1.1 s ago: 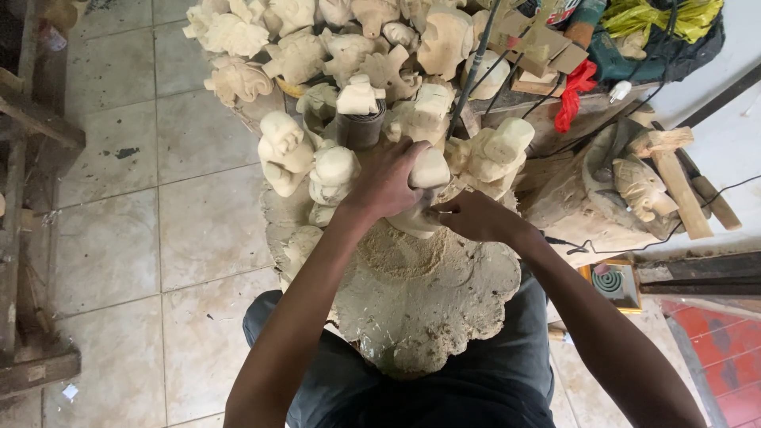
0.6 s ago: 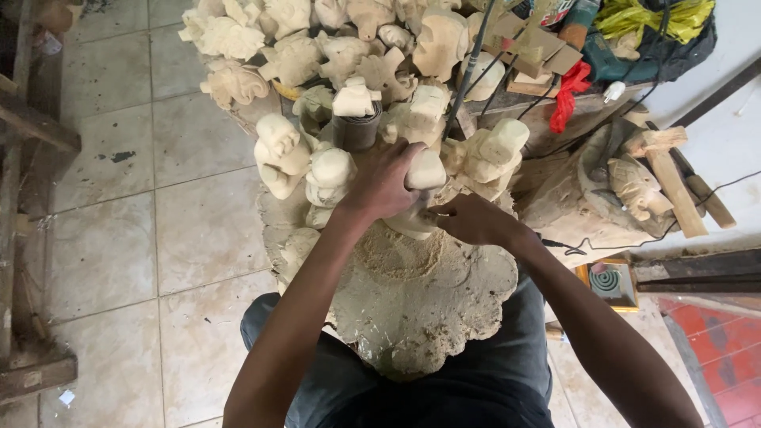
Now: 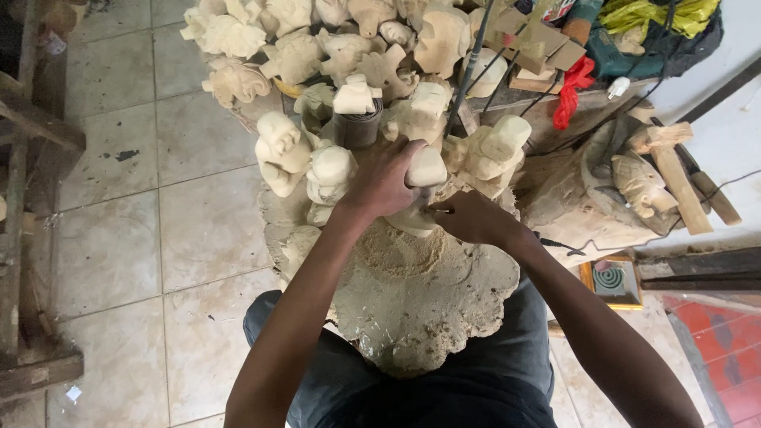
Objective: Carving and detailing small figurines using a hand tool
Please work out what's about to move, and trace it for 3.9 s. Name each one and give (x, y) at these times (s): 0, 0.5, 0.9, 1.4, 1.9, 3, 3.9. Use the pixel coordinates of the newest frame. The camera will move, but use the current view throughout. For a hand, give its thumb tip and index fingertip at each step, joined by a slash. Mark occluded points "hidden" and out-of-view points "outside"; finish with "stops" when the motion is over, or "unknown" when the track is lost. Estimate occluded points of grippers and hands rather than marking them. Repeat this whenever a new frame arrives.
left hand: (417, 188)/(427, 142) (416, 187)/(428, 142) (420, 187)/(427, 141) (418, 186)/(428, 140) (418, 188)/(428, 141) (411, 183)/(453, 155) (411, 180)/(454, 153)
right hand: (429, 218)/(426, 212) (430, 221)/(429, 218) (436, 228)/(433, 215) (435, 224)/(427, 216) (433, 222)/(431, 225) (433, 227)/(433, 233) (432, 227)/(439, 233)

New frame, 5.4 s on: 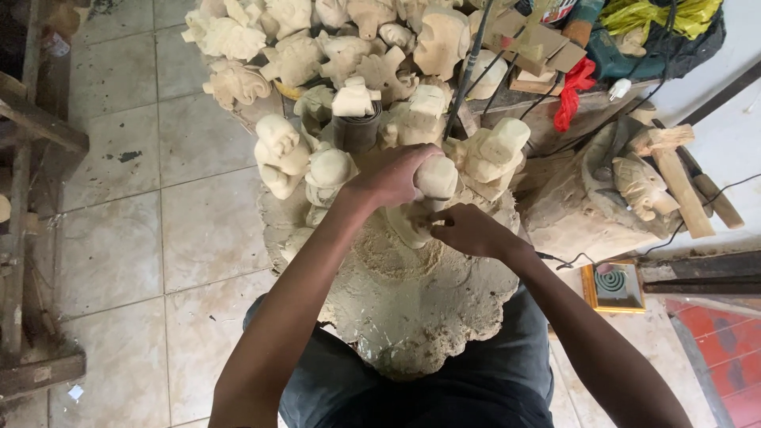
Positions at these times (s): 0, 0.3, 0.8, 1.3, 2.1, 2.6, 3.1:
corded rotary carving tool: (441, 221) (442, 222) (441, 221) (448, 243) (439, 225) (446, 227) (460, 241)
right hand: (429, 226)/(430, 232) (433, 229)/(433, 229) (429, 224)/(427, 227) (448, 246)/(441, 230) (425, 237)/(432, 236) (435, 230)/(436, 223) (468, 244)/(453, 232)

